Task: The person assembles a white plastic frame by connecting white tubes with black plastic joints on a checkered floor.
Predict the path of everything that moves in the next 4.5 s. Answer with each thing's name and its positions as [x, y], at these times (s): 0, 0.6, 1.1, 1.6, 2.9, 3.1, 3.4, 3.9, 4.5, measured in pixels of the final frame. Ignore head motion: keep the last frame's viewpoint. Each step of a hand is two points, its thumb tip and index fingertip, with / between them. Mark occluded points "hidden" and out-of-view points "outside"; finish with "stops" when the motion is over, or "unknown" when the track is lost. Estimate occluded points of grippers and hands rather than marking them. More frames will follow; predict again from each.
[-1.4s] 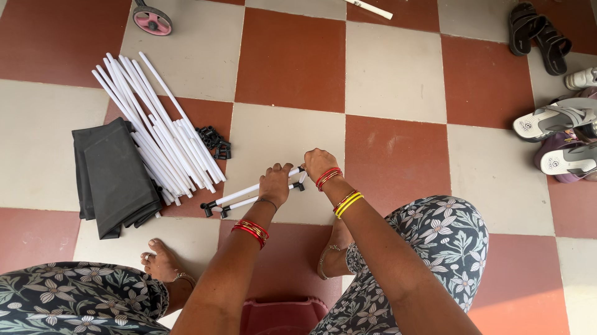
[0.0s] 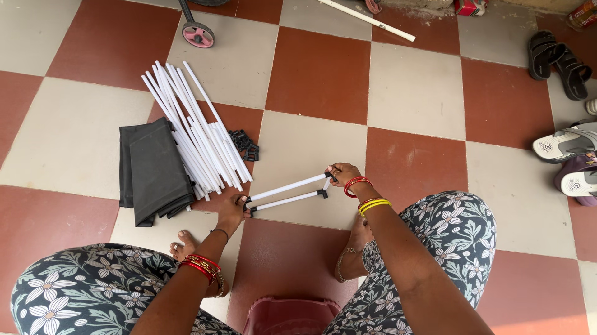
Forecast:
white tube frame with black joints: [287, 193] [288, 180] [288, 184] [293, 184] [298, 163] [296, 163] [298, 168] [301, 176] [305, 169]
left hand: [246, 197]/[248, 200] [242, 179]/[246, 183] [224, 155]/[237, 172] [223, 155]/[237, 172] [257, 174]/[257, 170] [258, 177]/[255, 170] [263, 182]/[257, 173] [265, 189]/[259, 178] [272, 194]/[262, 185]
right hand: [329, 167]/[327, 172] [333, 148]/[329, 158] [344, 130]/[330, 147] [345, 122]/[336, 139] [354, 132]/[341, 135] [351, 138]/[342, 140] [351, 144]/[345, 145] [340, 165]/[353, 146] [288, 200]/[278, 169]

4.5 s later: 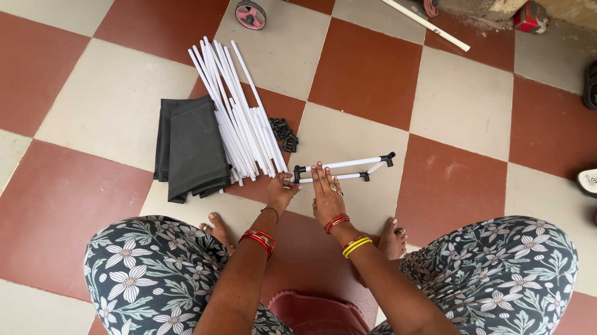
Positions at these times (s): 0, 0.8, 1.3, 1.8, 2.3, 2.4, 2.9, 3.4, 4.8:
white tube frame with black joints: [340, 170] [338, 164] [339, 159] [340, 158] [336, 162] [337, 163] [331, 172] stops
short white plastic tube: hidden hidden [265, 138] [274, 140] [261, 144] [257, 149] [257, 148] [275, 156] [279, 164]
left hand: [299, 189]/[290, 179] [278, 175]/[279, 174] [278, 160]/[275, 162] [282, 165]/[273, 167] [255, 157]/[251, 157] [249, 155]/[245, 155] [243, 136]/[242, 134] [259, 142]/[262, 139] [293, 173]/[282, 148]

